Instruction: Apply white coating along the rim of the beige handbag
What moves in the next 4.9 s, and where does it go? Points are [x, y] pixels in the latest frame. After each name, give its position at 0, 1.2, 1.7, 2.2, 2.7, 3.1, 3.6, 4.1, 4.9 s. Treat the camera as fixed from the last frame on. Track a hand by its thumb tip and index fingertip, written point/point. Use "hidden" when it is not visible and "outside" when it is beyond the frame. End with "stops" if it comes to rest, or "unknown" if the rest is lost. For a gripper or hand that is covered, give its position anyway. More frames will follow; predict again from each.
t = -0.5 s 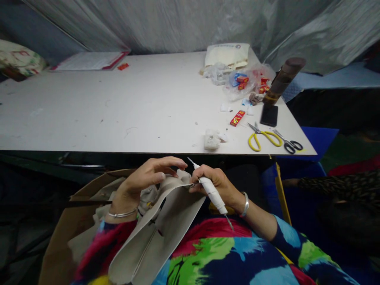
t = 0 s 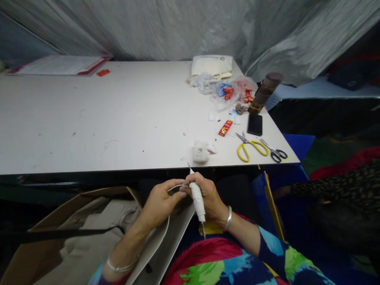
beige handbag: [163, 241] [181, 217] [182, 220] [185, 224] [188, 223] [184, 221] [182, 222] [182, 224] [183, 225]
white wrapped applicator tool: [197, 200] [226, 162] [232, 161] [227, 168] [220, 167] [235, 161] [224, 161] [224, 161] [219, 166]
left hand: [187, 193]/[188, 184] [198, 180]/[196, 182] [200, 181]/[198, 183] [202, 184]/[202, 186] [205, 189]/[203, 191] [200, 182]/[197, 185] [197, 182]/[195, 184] [197, 184]/[196, 186] [199, 188]/[198, 189]
right hand: [182, 189]/[185, 188] [210, 157]/[211, 157] [215, 156]/[214, 159] [211, 169]/[210, 174] [206, 171]/[209, 178] [219, 156]/[217, 162] [211, 156]/[210, 158] [210, 157]/[210, 157] [204, 172]/[205, 177]

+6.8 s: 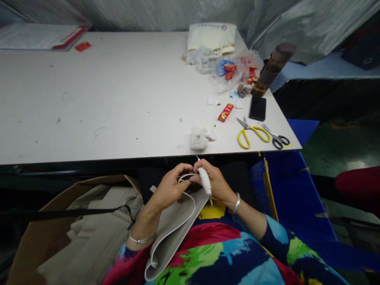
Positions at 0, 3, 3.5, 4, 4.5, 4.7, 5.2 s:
beige handbag: [175, 222] [161, 283] [167, 251] [176, 223] [179, 211] [181, 207] [182, 204]
white wrapped applicator tool: [205, 180] [211, 207] [215, 201] [227, 173] [227, 151] [227, 150] [227, 148]
left hand: [191, 180]/[193, 171] [171, 191]/[159, 208] [191, 196]/[196, 182] [188, 177]/[186, 178] [192, 172]/[188, 176] [194, 171]/[190, 175] [193, 169]/[191, 173]
right hand: [191, 178]/[195, 174] [186, 206]/[193, 196] [190, 191]/[194, 187] [210, 163]/[209, 158] [211, 144]/[211, 144] stops

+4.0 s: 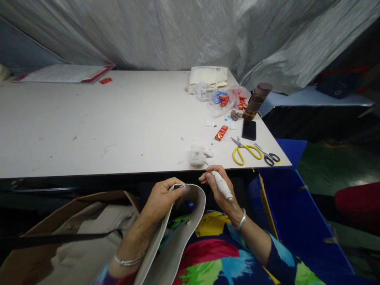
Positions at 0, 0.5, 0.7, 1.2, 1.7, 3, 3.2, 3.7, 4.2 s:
beige handbag: [175, 234] [178, 223] [180, 219] [181, 216] [180, 217] [179, 226] [179, 225] [178, 221] [176, 219]
white wrapped applicator tool: [222, 185] [222, 166] [223, 165] [223, 163] [216, 165] [214, 170] [212, 169] [223, 164] [217, 164]
left hand: [188, 189]/[186, 191] [191, 185]/[187, 189] [193, 184]/[189, 188] [192, 182]/[190, 186] [192, 182]/[190, 185] [195, 190]/[193, 192] [196, 190]/[193, 194] [188, 182]/[187, 184] [186, 181]/[185, 183]
right hand: [207, 176]/[206, 172] [208, 160]/[208, 160] [208, 159]/[209, 161] [207, 158]/[209, 160] [202, 160]/[205, 161] [199, 172]/[201, 179] [197, 173]/[201, 182] [209, 158]/[209, 161] [203, 159]/[204, 161]

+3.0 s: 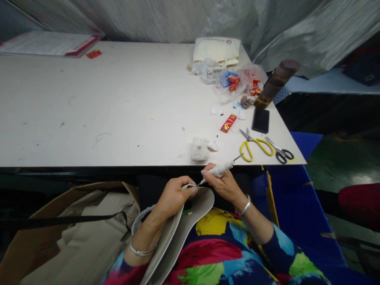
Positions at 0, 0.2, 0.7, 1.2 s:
beige handbag: [178, 231] [179, 231] [177, 226] [175, 223]
white wrapped applicator tool: [220, 169] [218, 169] [231, 163] [223, 163]
left hand: [197, 190]/[195, 192] [199, 192]/[195, 194] [190, 182]/[188, 183] [187, 180]/[185, 181]
right hand: [202, 172]/[205, 180] [200, 174]/[204, 182] [214, 155]/[214, 158] [208, 156]/[208, 158]

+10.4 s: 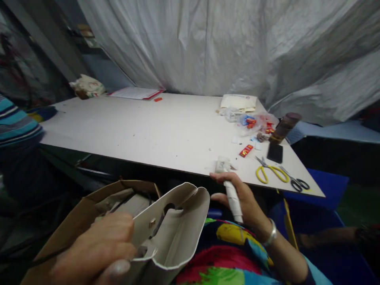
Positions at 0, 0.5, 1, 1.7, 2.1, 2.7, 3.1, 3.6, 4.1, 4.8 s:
beige handbag: hidden [185, 228] [200, 226] [172, 229] [176, 228] [190, 227] [187, 226] [189, 224] [176, 221] [184, 215]
white wrapped applicator tool: [233, 201] [218, 196] [229, 200] [222, 207] [223, 206] [242, 207] [240, 207] [238, 191] [216, 192] [212, 187]
black cable: [36, 260] [36, 260] [36, 260] [36, 260] [36, 260] [93, 220] [120, 208] [114, 223] [137, 167] [137, 167]
right hand: [213, 197]/[216, 182] [206, 196]/[212, 186] [206, 192]/[214, 187] [206, 191]/[207, 190] [209, 188]/[209, 190] [222, 196]/[227, 194] [219, 195]/[225, 194] [211, 186]/[223, 180] [195, 186]/[203, 182] [202, 176]/[205, 176]

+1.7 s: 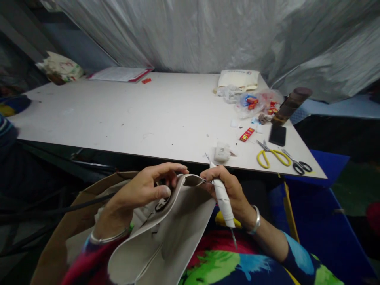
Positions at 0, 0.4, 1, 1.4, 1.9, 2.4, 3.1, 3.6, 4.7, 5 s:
beige handbag: [166, 234] [171, 230] [189, 222] [186, 223] [188, 220] [172, 220] [182, 211] hidden [208, 194] [208, 195]
white wrapped applicator tool: [223, 203] [224, 201] [245, 200] [243, 200] [241, 184] [216, 186] [211, 178] [248, 169] [246, 160] [243, 160]
black cable: [83, 205] [83, 205] [56, 239] [112, 207] [109, 221] [120, 164] stops
left hand: [177, 191]/[187, 170] [189, 183]/[197, 170] [167, 188]/[169, 191] [107, 213]/[109, 208] [124, 230]/[125, 212] [130, 169]/[135, 162] [202, 172]/[202, 170] unknown
right hand: [204, 186]/[205, 186] [208, 182]/[208, 184] [222, 188]/[228, 186] [219, 187]/[226, 187] [210, 179]/[223, 172] [192, 181]/[201, 175] [200, 167]/[203, 167] [233, 158]/[228, 156] [232, 153]/[231, 155] [228, 154]/[229, 155]

